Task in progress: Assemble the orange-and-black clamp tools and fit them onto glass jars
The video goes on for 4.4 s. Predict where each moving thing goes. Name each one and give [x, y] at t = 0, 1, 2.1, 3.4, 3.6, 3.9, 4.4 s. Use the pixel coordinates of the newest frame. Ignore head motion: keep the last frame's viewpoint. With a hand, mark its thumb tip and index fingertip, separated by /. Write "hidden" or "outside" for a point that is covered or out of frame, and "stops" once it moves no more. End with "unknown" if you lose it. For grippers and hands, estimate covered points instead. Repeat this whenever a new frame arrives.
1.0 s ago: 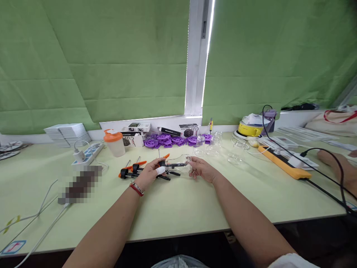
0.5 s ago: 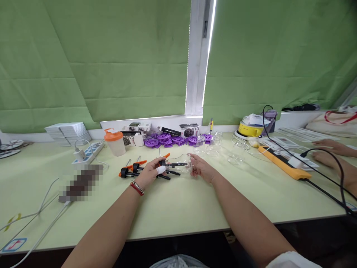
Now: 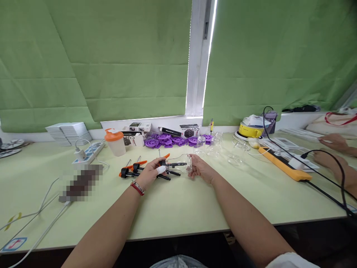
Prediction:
orange-and-black pump top: [164, 163] [163, 163] [164, 163] [164, 162] [163, 163] [163, 162] [182, 147]
left hand: [168, 167]/[167, 159] [167, 166]/[167, 158] [167, 167]/[167, 158] [167, 166]/[166, 159] [167, 166]/[167, 160] [166, 164]/[166, 158] [159, 160]/[158, 149]
right hand: [191, 156]/[187, 157] [189, 164]/[186, 153] [192, 156]/[185, 158] [187, 162]/[186, 152] [186, 162]/[185, 153] [187, 163]/[187, 151] [183, 163]/[187, 153]

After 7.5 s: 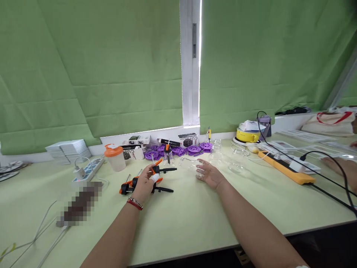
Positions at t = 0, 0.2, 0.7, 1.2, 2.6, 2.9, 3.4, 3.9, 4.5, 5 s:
orange-and-black pump top: [156, 170] [155, 170] [161, 174] [167, 177] [168, 181] [166, 179] [166, 178] [166, 178] [165, 179] [163, 180]
clear glass jar: [192, 169] [193, 170] [191, 174] [188, 175] [188, 181] [186, 178] [186, 176] [185, 176] [185, 174] [184, 177]
left hand: [159, 174]/[157, 165] [158, 174]/[156, 165] [166, 179]/[163, 171] [167, 179]/[167, 172] [171, 182]/[169, 175] [166, 177]/[166, 173] [168, 178]/[166, 173] [167, 178]/[165, 173] [168, 178]/[167, 174] [163, 173]/[167, 175]
right hand: [199, 166]/[199, 160] [199, 167]/[198, 161] [195, 170]/[193, 164] [193, 173]/[191, 165] [193, 165]/[190, 178] [191, 168]/[187, 173] [194, 163]/[188, 171] [190, 167]/[188, 176] [193, 182]/[188, 163] [193, 188]/[188, 164]

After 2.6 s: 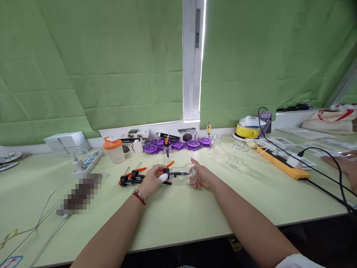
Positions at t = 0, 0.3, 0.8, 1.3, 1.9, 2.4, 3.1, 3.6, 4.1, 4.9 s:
orange-and-black pump top: [166, 173] [164, 171] [164, 170] [164, 170] [164, 171] [161, 173] [161, 172] [160, 172] stops
clear glass jar: [186, 174] [184, 171] [184, 169] [183, 169] [184, 167] [182, 170] [181, 172] [179, 169] [179, 169] [178, 166]
left hand: [169, 174]/[167, 168] [164, 170]/[164, 166] [166, 171]/[164, 166] [166, 170]/[164, 166] [166, 171]/[165, 167] [162, 165]/[166, 168] [163, 169]/[163, 168] [162, 167]/[162, 168] [160, 164]/[162, 168] [158, 163]/[161, 168]
right hand: [192, 158]/[188, 171] [189, 161]/[185, 166] [193, 157]/[186, 165] [189, 161]/[186, 170] [191, 175]/[186, 156] [190, 180]/[186, 157] [187, 163]/[181, 168] [187, 180]/[182, 159] [186, 179]/[182, 158] [185, 169]/[183, 153]

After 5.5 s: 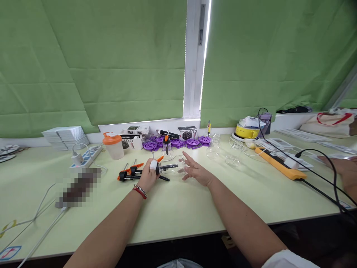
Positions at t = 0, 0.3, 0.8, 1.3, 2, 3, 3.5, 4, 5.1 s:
orange-and-black pump top: [157, 167] [159, 168] [159, 168] [159, 168] [159, 167] [162, 168] [186, 144] [180, 138] [181, 138]
clear glass jar: [176, 165] [178, 167] [178, 167] [178, 167] [178, 167] [178, 171] [185, 155] [179, 149] [180, 149]
orange-and-black pump top: [152, 176] [152, 176] [152, 176] [152, 176] [152, 176] [152, 176] [152, 176] [152, 173] [165, 173]
left hand: [157, 160]/[159, 164] [158, 161]/[161, 165] [159, 161]/[161, 165] [159, 161]/[161, 165] [159, 161]/[160, 164] [163, 162]/[164, 165] [154, 168]/[154, 162] [151, 181]/[159, 168] [169, 179]/[170, 169]
right hand: [184, 166]/[180, 155] [186, 160]/[180, 162] [185, 160]/[180, 163] [184, 164]/[180, 158] [183, 164]/[179, 159] [176, 179]/[174, 159] [180, 160]/[188, 151] [178, 155]/[185, 144] [204, 153]/[215, 147]

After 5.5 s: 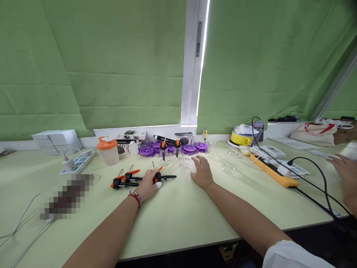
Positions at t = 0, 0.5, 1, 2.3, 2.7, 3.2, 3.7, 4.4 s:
clear glass jar: [190, 165] [181, 173] [183, 171] [176, 181] [175, 181] [178, 180] stops
left hand: [161, 182]/[162, 172] [162, 179]/[161, 169] [159, 176]/[159, 166] [159, 169]/[162, 173] stops
right hand: [194, 171]/[192, 158] [191, 177]/[183, 163] [193, 178]/[186, 163] [183, 187]/[174, 173] [184, 185]/[172, 175] [179, 186]/[180, 169] [183, 175]/[180, 166] [185, 177]/[180, 171]

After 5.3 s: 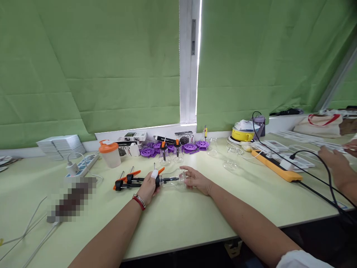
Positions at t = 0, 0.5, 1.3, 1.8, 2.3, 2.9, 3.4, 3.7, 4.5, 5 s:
right hand: [184, 180]/[180, 169] [184, 175]/[180, 170] [184, 177]/[180, 169] [184, 175]/[180, 171] [185, 171]/[180, 174] [184, 175]/[180, 170] [183, 178]/[180, 168] [183, 175]/[179, 175] [183, 173]/[179, 174] [184, 169]/[179, 174]

